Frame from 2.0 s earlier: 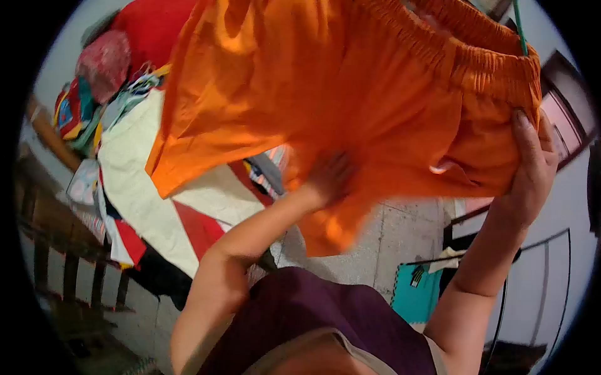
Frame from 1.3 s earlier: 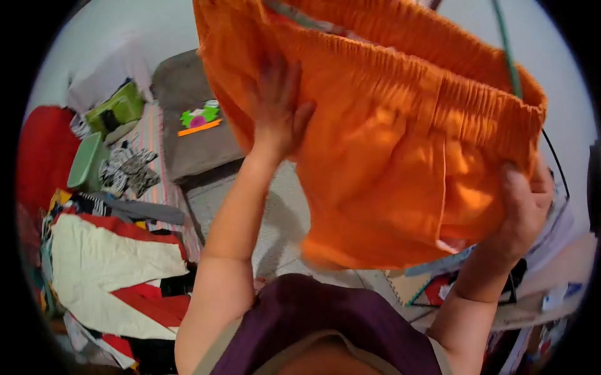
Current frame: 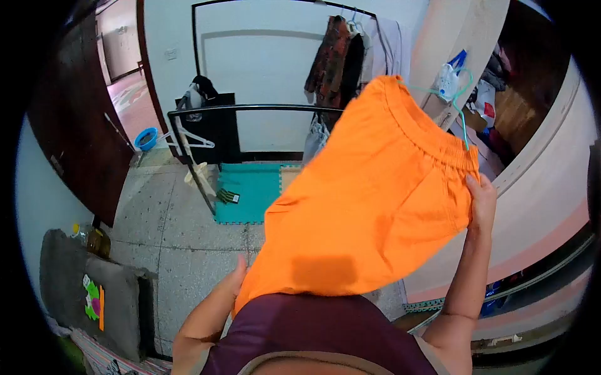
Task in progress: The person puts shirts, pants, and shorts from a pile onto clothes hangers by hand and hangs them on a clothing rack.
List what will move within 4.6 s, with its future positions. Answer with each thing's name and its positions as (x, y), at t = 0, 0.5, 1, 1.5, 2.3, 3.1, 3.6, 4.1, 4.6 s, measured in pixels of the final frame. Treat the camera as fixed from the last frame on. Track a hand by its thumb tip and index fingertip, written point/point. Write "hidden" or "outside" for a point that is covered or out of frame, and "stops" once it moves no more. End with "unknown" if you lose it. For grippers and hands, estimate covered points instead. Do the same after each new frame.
orange pants on green hanger: (362, 202) (391, 179) (403, 211) (415, 197) (394, 130) (392, 184) (393, 262) hidden hidden
left hand: (248, 257)/(270, 263) (295, 230)/(299, 210) (311, 220)/(302, 197) (363, 185)/(361, 174) (334, 178)/(330, 173) (325, 276)/(323, 271) outside outside outside
right hand: (469, 177)/(465, 174) (476, 183)/(473, 178) (466, 201)/(465, 192) (456, 191)/(453, 185) (411, 109)/(410, 110) (396, 173)/(395, 163) (322, 335)/(317, 334) (278, 367)/(273, 366) outside

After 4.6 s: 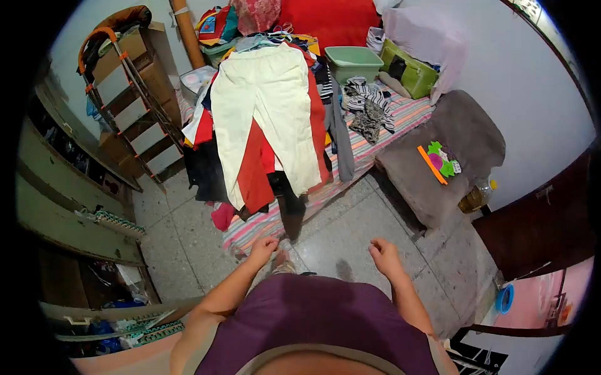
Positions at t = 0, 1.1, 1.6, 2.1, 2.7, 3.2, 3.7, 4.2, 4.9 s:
cream pants on green hanger: (263, 108) (263, 108) (261, 109) (256, 98) (254, 104) (251, 101) (253, 93) (263, 111) (349, 166)
left hand: (277, 243)/(279, 243) (234, 175)/(238, 176) (247, 157)/(249, 158) (251, 152)/(253, 152) (252, 147)/(255, 148) (250, 152)/(252, 153) (229, 134)/(229, 132) (226, 88)/(205, 68) (296, 103)/(302, 99)
right hand: (372, 248)/(374, 242) (306, 137)/(306, 138) (302, 102)/(307, 103) (290, 102)/(287, 102) (299, 112)/(299, 113) (279, 82)/(280, 85) (287, 78)/(287, 78) (318, 101)/(319, 96) (439, 198)/(441, 196)

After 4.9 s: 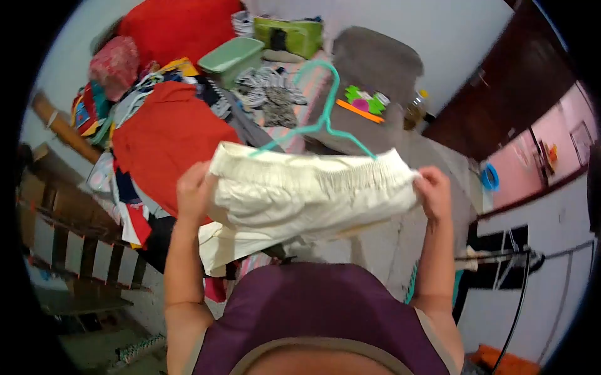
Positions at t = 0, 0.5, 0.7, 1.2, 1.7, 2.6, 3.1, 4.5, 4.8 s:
cream pants on green hanger: (305, 197) (434, 234) (461, 239) (467, 230) (475, 230) (476, 252) (516, 292) (484, 374) (523, 358)
left hand: (213, 174)/(214, 164) (375, 152)/(374, 145) (432, 151)/(430, 142) (449, 116)/(448, 120) (491, 121)/(490, 124) (492, 119)/(496, 126) (503, 207)/(516, 176) (425, 330)/(423, 324) (524, 296)/(523, 293)
right hand: (414, 180)/(414, 175) (514, 221)/(512, 219) (523, 246)/(517, 243) (534, 271)/(529, 268) (535, 286)/(533, 280) (532, 322)/(529, 313) unknown

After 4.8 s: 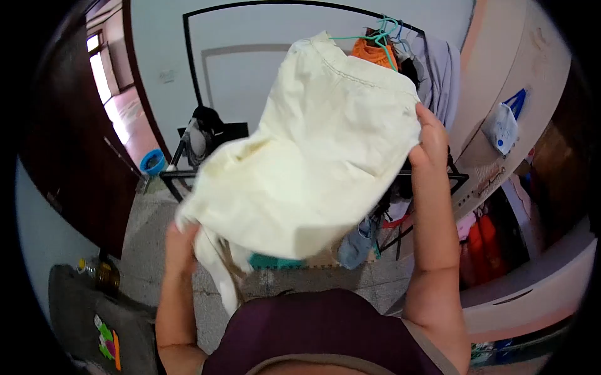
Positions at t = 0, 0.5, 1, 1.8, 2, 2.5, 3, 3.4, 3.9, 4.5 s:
cream pants on green hanger: (310, 159) (342, 79) (361, 84) (361, 125) hidden hidden hidden hidden hidden hidden
left hand: (196, 220)/(197, 211) (280, 150)/(278, 133) (222, 217)/(217, 212) (270, 310)/(261, 305) (279, 367)/(268, 364) outside outside outside outside outside
right hand: (416, 105)/(404, 99) (389, 49)/(384, 47) (382, 44)/(379, 45) (315, 161)/(308, 153) (272, 296)/(266, 295) outside outside outside outside unknown

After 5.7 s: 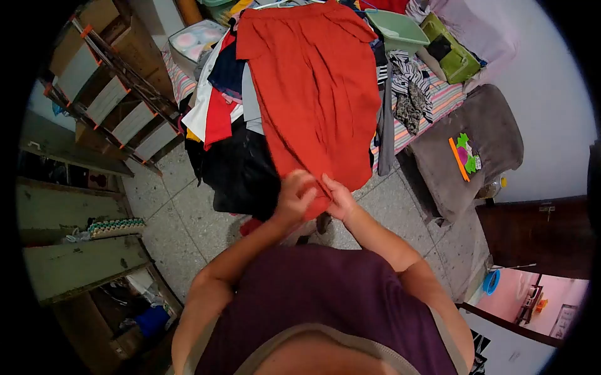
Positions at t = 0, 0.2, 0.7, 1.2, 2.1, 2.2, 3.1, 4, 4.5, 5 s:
rust-red pants on white hanger: (315, 98) (312, 107) (299, 118) (301, 133) (312, 118) (312, 116) (309, 117) (307, 104) (311, 80) (307, 72)
left hand: (315, 191)/(312, 176) (287, 180)/(290, 176) (263, 203)/(265, 197) (258, 219)/(263, 212) (288, 213)/(293, 187) (294, 214)/(300, 193) (281, 176)/(291, 168) (276, 197)/(274, 188) (284, 175)/(280, 169) (298, 157)/(292, 155)
right hand: (327, 173)/(311, 176) (323, 177)/(303, 178) (317, 189)/(311, 186) (317, 211)/(312, 206) (344, 187)/(348, 172) (339, 193)/(342, 174) (350, 176)/(337, 171) (334, 188)/(327, 192) (356, 109)/(352, 112) (350, 20)/(349, 17)

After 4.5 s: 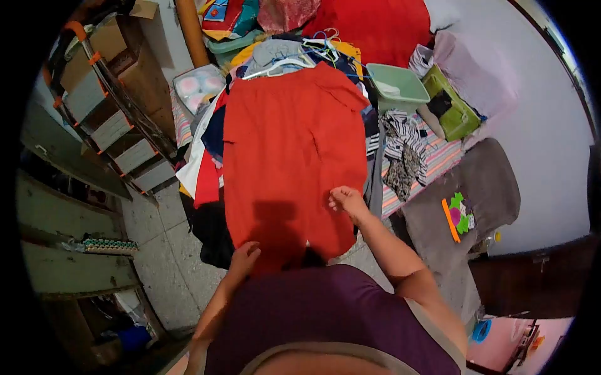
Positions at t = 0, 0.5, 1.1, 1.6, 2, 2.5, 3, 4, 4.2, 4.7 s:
rust-red pants on white hanger: (293, 159) (294, 145) (291, 144) (310, 146) (334, 198) (357, 338) outside hidden hidden hidden
left hand: (258, 251)/(256, 244) (273, 237)/(268, 232) (283, 236)/(277, 231) (250, 184)/(243, 175) (232, 133)/(230, 107) (296, 278)/(306, 253) (394, 364)/(399, 339) outside outside outside
right hand: (334, 192)/(331, 194) (342, 87)/(342, 84) (328, 72)/(330, 69) (367, 94)/(367, 94) (449, 177)/(444, 172) (466, 338)/(459, 334) outside unknown

